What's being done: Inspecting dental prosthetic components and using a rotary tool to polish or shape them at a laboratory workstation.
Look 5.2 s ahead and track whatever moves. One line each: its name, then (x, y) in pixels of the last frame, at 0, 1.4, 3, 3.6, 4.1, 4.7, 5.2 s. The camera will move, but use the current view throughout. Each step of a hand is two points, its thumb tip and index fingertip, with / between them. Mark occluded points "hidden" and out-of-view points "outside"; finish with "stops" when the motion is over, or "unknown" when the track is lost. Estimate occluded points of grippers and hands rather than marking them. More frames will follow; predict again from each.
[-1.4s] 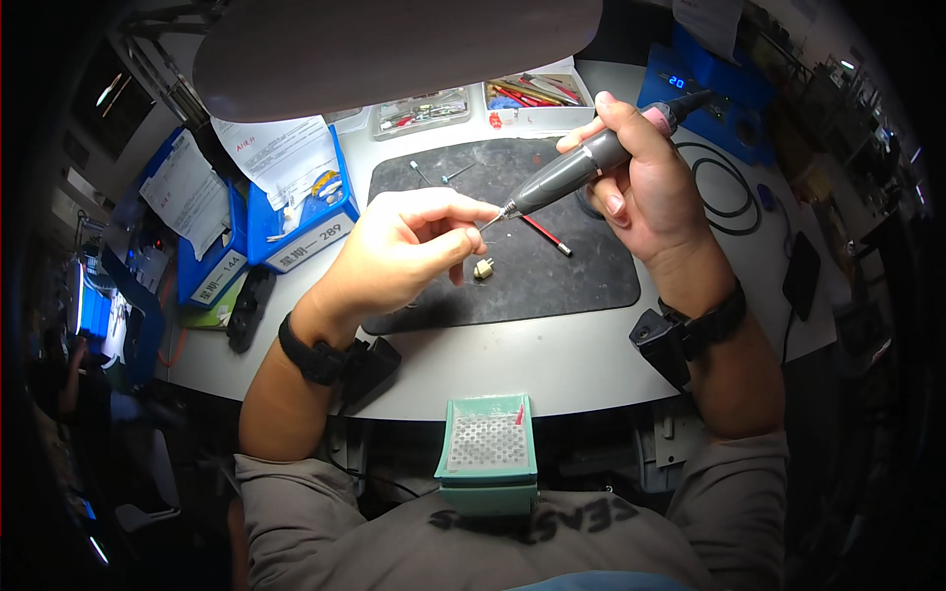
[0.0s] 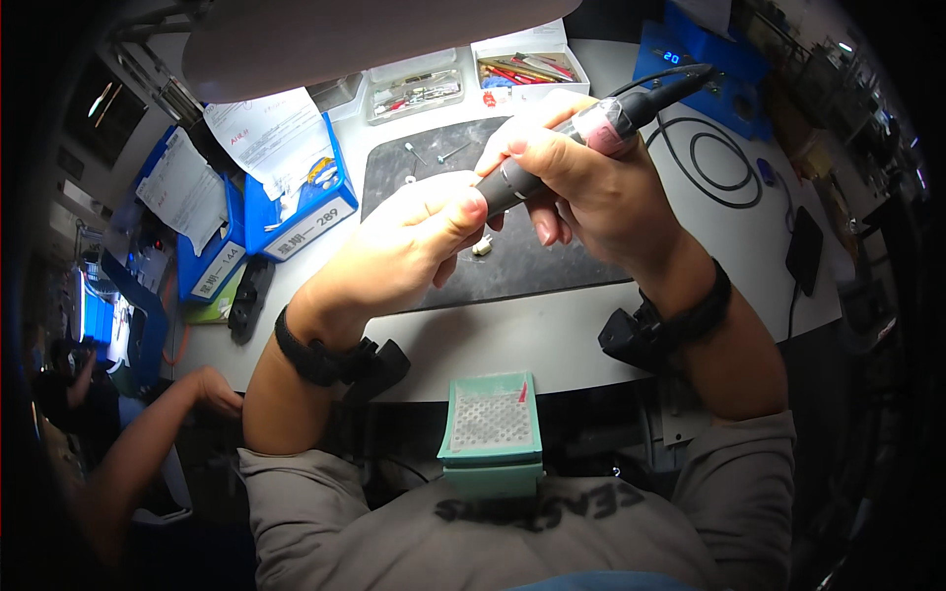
dark grey rotary handpiece with pink tape: (550, 155) (615, 147) (623, 113) (622, 113) (596, 143) (589, 154) (577, 163)
small ivory dental crown: hidden (456, 186) (468, 193) (467, 192) (462, 187) (494, 217) (496, 248)
thin bur with small pointed tip: hidden (489, 116) (548, 173) (551, 190) (528, 260) (529, 264) (548, 279)
left hand: (485, 192)/(490, 232) (449, 185)/(451, 171) (470, 203)/(472, 190) (469, 205)/(471, 191) (462, 196)/(462, 185) (493, 231)/(492, 223) (495, 258)/(483, 256)
right hand: (520, 145)/(497, 157) (541, 149)/(554, 116) (571, 87)/(581, 136) (570, 89)/(582, 143) (533, 153)/(547, 184) (525, 178)/(524, 190) (523, 187)/(530, 198)

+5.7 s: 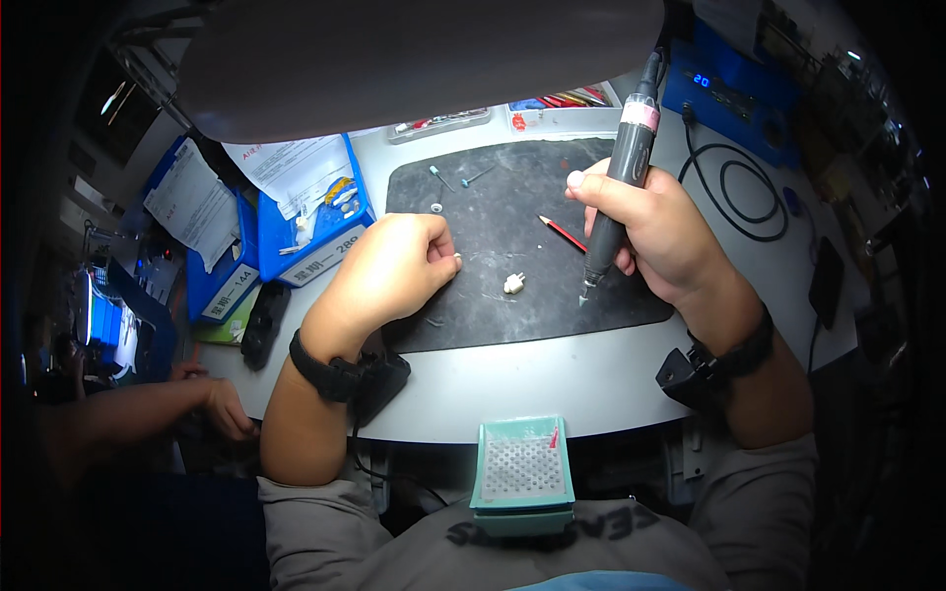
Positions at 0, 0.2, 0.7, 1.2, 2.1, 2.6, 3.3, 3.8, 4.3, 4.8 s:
dark grey rotary handpiece with pink tape: (622, 185) (614, 187) (642, 285) (603, 228) (659, 153) (648, 159) (640, 163) (641, 174) (639, 181) (640, 182)
thin bur with small pointed tip: (582, 297) (543, 287) hidden hidden (430, 194) hidden hidden hidden hidden hidden
blue polishing wheel bur: (473, 179) (473, 179) (473, 179) (473, 179) (473, 179) (473, 179) (487, 180) (528, 244) (540, 262) (541, 264)
left hand: (452, 263)/(438, 261) (459, 252)/(446, 244) (576, 369)/(584, 390) (560, 294)/(522, 270) (425, 215)/(416, 234) (432, 208)/(405, 213) (461, 183)/(451, 178) (477, 257)/(519, 222) (500, 275)/(538, 247) (505, 276)/(541, 253)
right hand: (570, 181)/(580, 206) (570, 168)/(570, 204) (608, 315)/(585, 307) (587, 164)/(571, 216) (682, 88)/(660, 137) (657, 95)/(635, 145) (648, 98)/(629, 147) (665, 100)/(643, 156) (662, 103)/(641, 164) (654, 105)/(641, 168)

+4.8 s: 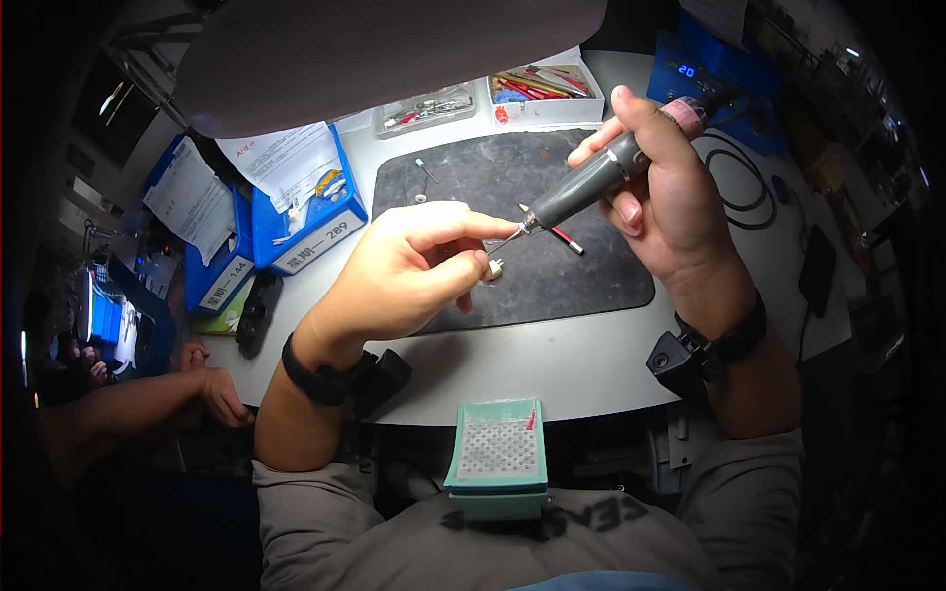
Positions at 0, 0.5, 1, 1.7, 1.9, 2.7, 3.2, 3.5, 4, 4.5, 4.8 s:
dark grey rotary handpiece with pink tape: (610, 165) (608, 170) (568, 202) (597, 213) (587, 209) (603, 162) (633, 245) (604, 264) (592, 265) (581, 269) (579, 259)
small ivory dental crown: hidden hidden hidden hidden hidden (452, 228) (472, 223) (500, 232) (501, 249) (492, 248) (491, 239)
blue polishing wheel bur: (503, 242) (499, 235) hidden hidden hidden (489, 215) (489, 159) (483, 148) (476, 155) (468, 157) (479, 152)
left hand: (480, 261)/(516, 238) (493, 229)/(506, 207) (518, 237)/(506, 209) (499, 238)/(521, 270) (457, 221)/(471, 210) (444, 240)/(434, 235) (468, 228)/(468, 216) (496, 240)/(497, 226) (504, 260)/(505, 242) (502, 258)/(510, 244) (496, 250)/(502, 236)
right hand: (622, 90)/(611, 152) (616, 103)/(594, 163) (593, 135)/(547, 180) (552, 229)/(528, 220) (497, 236)/(484, 217) (636, 95)/(541, 161) (541, 225)/(555, 175) (520, 234)/(515, 182) (510, 252)/(500, 201) (500, 255)/(491, 203) (501, 244)/(498, 192)

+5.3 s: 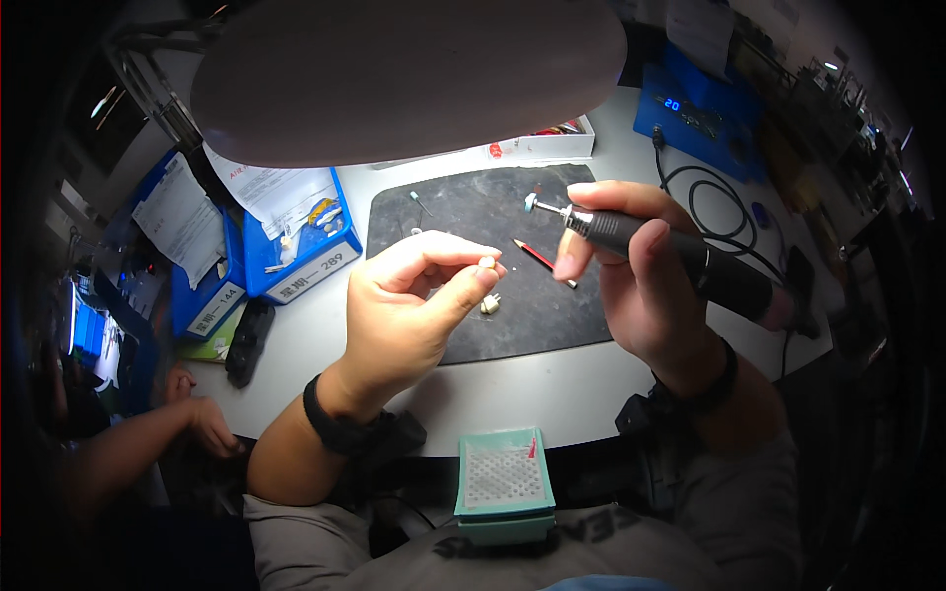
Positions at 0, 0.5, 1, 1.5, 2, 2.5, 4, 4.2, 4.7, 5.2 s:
dark grey rotary handpiece with pink tape: (674, 257) (652, 286) (647, 295) (647, 293) (645, 290) (645, 291) (644, 291) (644, 294) (645, 296) (651, 298)
blue polishing wheel bur: (538, 204) (508, 251) (502, 264) (504, 266) (500, 267) (500, 268) (501, 269) (501, 270) (501, 269) (507, 260)
left hand: (490, 275)/(493, 257) (493, 280)/(499, 263) (492, 286)/(498, 272) (493, 291)/(495, 284) stops
right hand: (641, 241)/(573, 209) (573, 280)/(559, 242) (569, 296)/(565, 255) (565, 294)/(565, 257) (561, 293)/(558, 257) (559, 292)/(556, 259) (568, 291)/(559, 255) (563, 295)/(561, 259) (561, 298)/(559, 259) (567, 300)/(574, 255)

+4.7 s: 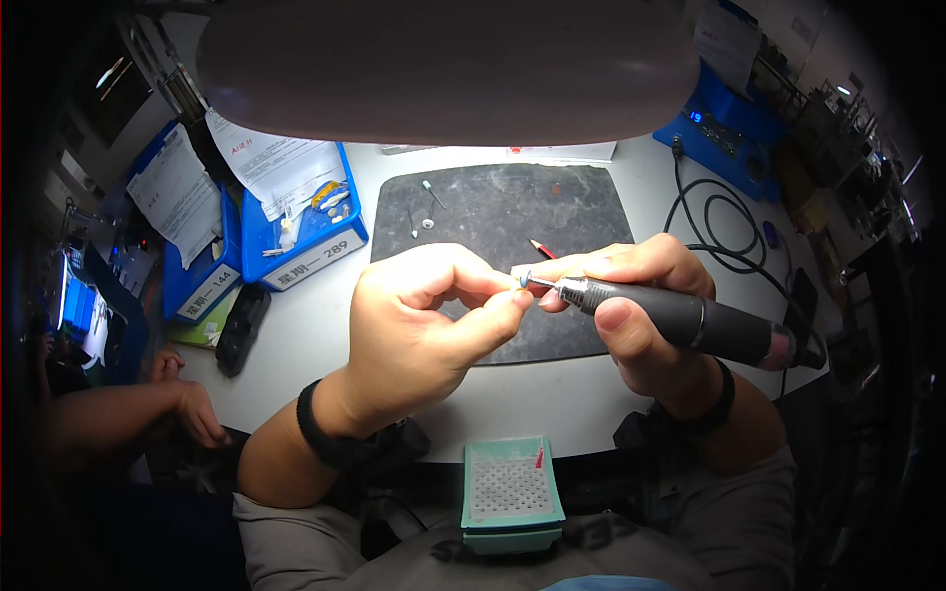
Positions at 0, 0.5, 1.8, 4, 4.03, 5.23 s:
dark grey rotary handpiece with pink tape: (678, 319) (685, 322) (683, 351) (632, 362) stops
small ivory dental crown: (518, 283) (517, 280) (517, 288) (529, 311) stops
blue polishing wheel bur: (532, 278) (540, 270) (541, 280) (541, 228) stops
right hand: (594, 314)/(594, 273) (600, 317)/(610, 270) (577, 353)/(607, 284) (538, 307)/(552, 269) (538, 308)/(553, 269) (540, 318)/(556, 271)

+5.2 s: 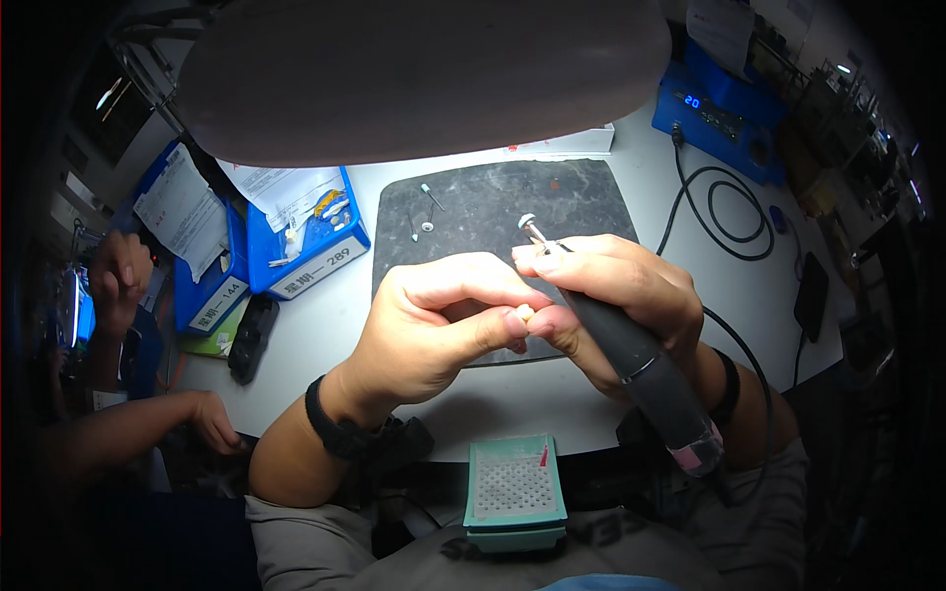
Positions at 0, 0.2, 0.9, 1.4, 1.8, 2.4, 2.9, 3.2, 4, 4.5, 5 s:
dark grey rotary handpiece with pink tape: (631, 358) (630, 357) (634, 347) (681, 325) (680, 320) (674, 313) (674, 315) (674, 312) (671, 308) (674, 308) (664, 302)
small ivory dental crown: (525, 312) (524, 312) (523, 303) (518, 296) (519, 289) (517, 279) (515, 278) (514, 277) (518, 268) (535, 264) (510, 257)
blue polishing wheel bur: (531, 225) (530, 225) (531, 220) (535, 250) (535, 260) (527, 265) (527, 267) (525, 266) (525, 260) (552, 261) (522, 254)
left hand: (519, 330)/(540, 305) (523, 326)/(540, 305) (519, 316)/(531, 303) (511, 306)/(522, 301) (506, 296)/(517, 300) (507, 289)/(516, 294) unknown
right hand: (534, 316)/(545, 268) (532, 317)/(544, 268) (533, 311)/(545, 259) (583, 338)/(573, 258) (591, 308)/(585, 258) (590, 307)/(580, 261) (587, 309)/(579, 266) (583, 309)/(576, 262) (582, 299)/(576, 264) (613, 301)/(597, 254) (576, 287)/(570, 253)

